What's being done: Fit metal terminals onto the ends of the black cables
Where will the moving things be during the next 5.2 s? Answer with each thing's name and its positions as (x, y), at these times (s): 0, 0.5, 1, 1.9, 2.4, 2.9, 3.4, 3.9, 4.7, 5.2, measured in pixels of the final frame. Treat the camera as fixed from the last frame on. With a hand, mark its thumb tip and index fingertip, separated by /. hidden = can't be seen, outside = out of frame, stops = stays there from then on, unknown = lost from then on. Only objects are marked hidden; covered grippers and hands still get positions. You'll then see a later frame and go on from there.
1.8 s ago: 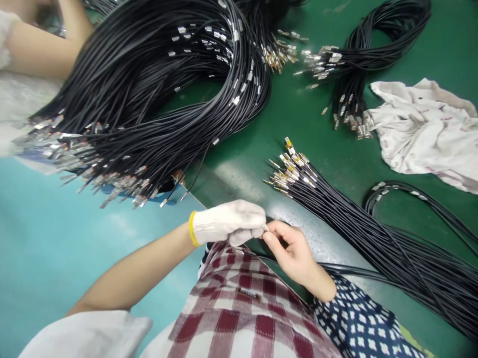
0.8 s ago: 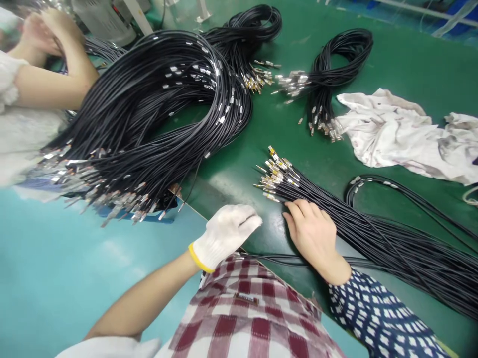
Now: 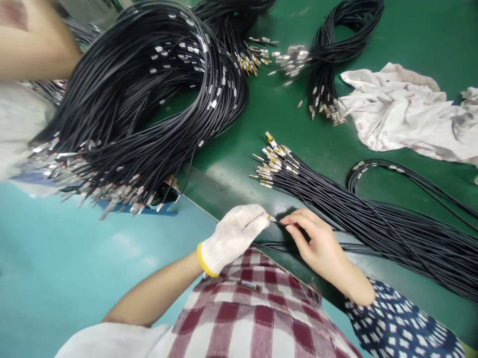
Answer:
black cable with metal terminal: (278, 222) (272, 218) (270, 220) (270, 218) (276, 215) (277, 214) (277, 213) (268, 225) hidden hidden
black cable with metal terminal: hidden hidden hidden hidden hidden hidden hidden hidden (273, 212) (270, 203)
left hand: (265, 216)/(261, 229) (259, 212)/(260, 224) (261, 214)/(260, 226) (265, 210)/(261, 225) (278, 208)/(264, 227) (278, 207)/(263, 228) (278, 207)/(264, 227) (260, 196)/(252, 217) (261, 206)/(260, 215) (262, 198)/(259, 212)
right hand: (288, 225)/(281, 226) (273, 218)/(269, 229) (270, 218)/(271, 233) (269, 217)/(271, 232) (273, 215)/(274, 229) (274, 213)/(276, 229) (273, 212)/(278, 230) (274, 217)/(271, 215) (280, 210)/(276, 210) (271, 204)/(269, 217)

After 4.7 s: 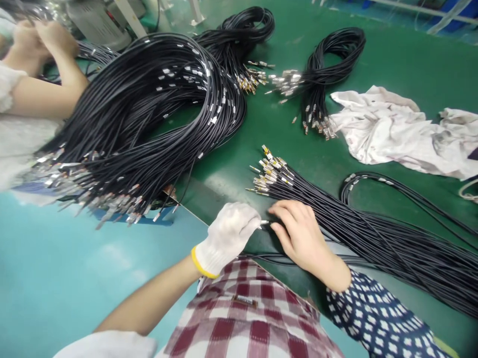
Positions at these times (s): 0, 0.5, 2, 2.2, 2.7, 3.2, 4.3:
black cable with metal terminal: (269, 223) (265, 213) stops
left hand: (257, 216)/(256, 226) (257, 209)/(254, 222) (262, 216)/(256, 228) (264, 211)/(257, 225) (268, 212)/(259, 228) (266, 212)/(249, 228) (273, 209)/(246, 226)
right hand: (275, 220)/(271, 221) (266, 215)/(264, 228) (265, 219)/(264, 234) (266, 219)/(263, 232) (266, 215)/(263, 232) (266, 212)/(267, 231) (264, 215)/(269, 234)

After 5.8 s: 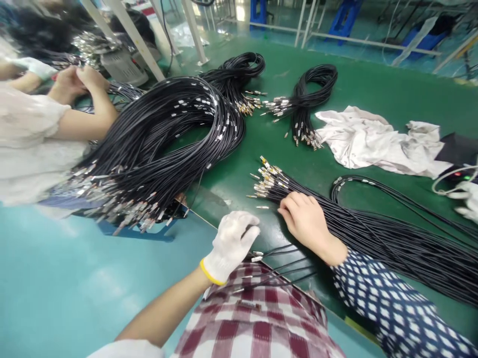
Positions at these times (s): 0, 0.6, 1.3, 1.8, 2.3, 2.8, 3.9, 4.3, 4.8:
black cable with metal terminal: hidden (263, 231) (261, 232) (260, 233) (260, 234) (260, 237) (261, 235) (268, 225) (272, 226)
black cable with metal terminal: (278, 209) (263, 221) (263, 221) (263, 221) (263, 221) (263, 221) (263, 221) hidden hidden
left hand: (255, 226)/(258, 225) (253, 228)/(253, 239) (257, 230)/(254, 243) (260, 227)/(250, 243) (261, 230)/(249, 245) (261, 231)/(249, 246) (261, 227)/(250, 243) (255, 224)/(260, 224) (267, 221)/(272, 222)
right hand: (280, 207)/(283, 210) (263, 229)/(264, 242) (260, 232)/(262, 246) (259, 232)/(260, 246) (255, 235)/(262, 250) (255, 238)/(267, 252) (260, 238)/(261, 251) (265, 226)/(265, 238) (267, 228)/(273, 247)

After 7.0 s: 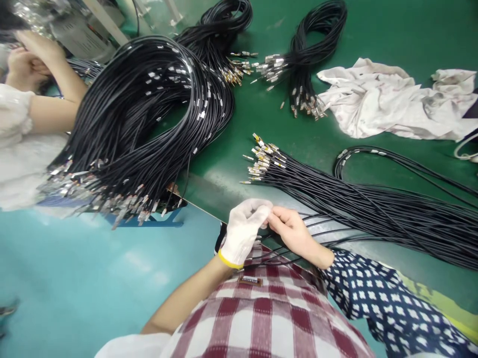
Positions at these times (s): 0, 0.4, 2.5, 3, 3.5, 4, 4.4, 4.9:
black cable with metal terminal: (270, 212) (272, 211) (272, 230) (269, 228) (268, 223) stops
left hand: (267, 206)/(269, 207) (269, 211)/(269, 205) (259, 216)/(261, 224) (259, 220)/(260, 232) (257, 214)/(261, 229) (259, 213)/(258, 229) stops

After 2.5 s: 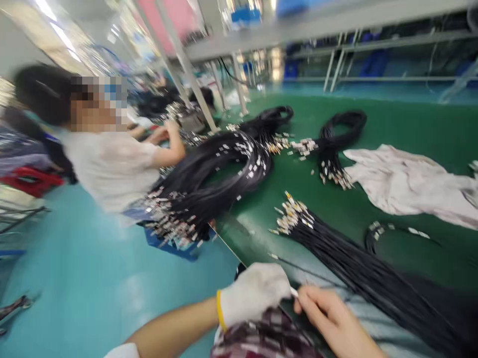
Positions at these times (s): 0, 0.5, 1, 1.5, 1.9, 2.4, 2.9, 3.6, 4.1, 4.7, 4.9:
black cable with metal terminal: (296, 294) (294, 294) (294, 288) (292, 284) (293, 284) (293, 286) (292, 283) (294, 283) (294, 284) (285, 291) (285, 291)
left hand: (285, 273)/(285, 284) (284, 279)/(284, 294) (283, 272)/(285, 290) (285, 271)/(282, 289) (287, 271)/(282, 287) (288, 272)/(282, 288) (288, 271)/(283, 289) (290, 272)/(282, 290) (291, 271)/(284, 289) (254, 254)/(258, 258) (260, 256)/(264, 262)

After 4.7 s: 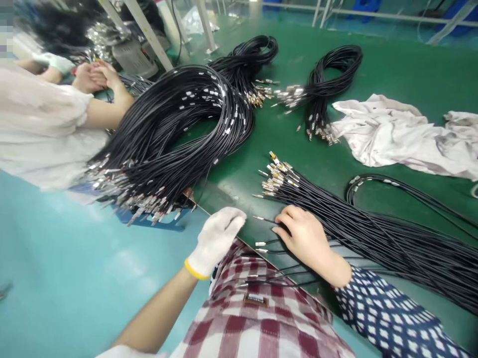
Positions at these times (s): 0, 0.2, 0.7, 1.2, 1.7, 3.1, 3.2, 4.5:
black cable with metal terminal: (274, 222) (274, 223) (266, 220) (264, 219) (266, 219) (259, 222) stops
left hand: (239, 216)/(244, 219) (245, 218)/(250, 222) (254, 215)/(257, 223) (255, 214)/(259, 223) (259, 216)/(263, 224) (269, 177)/(285, 196) (269, 176)/(286, 197) (260, 169)/(279, 192)
right hand: (276, 224)/(278, 228) (278, 221)/(280, 227) (265, 219)/(263, 229) (264, 220)/(266, 231) (266, 220)/(267, 232) (259, 223)/(266, 236) (259, 224)/(267, 236) (262, 221)/(259, 231)

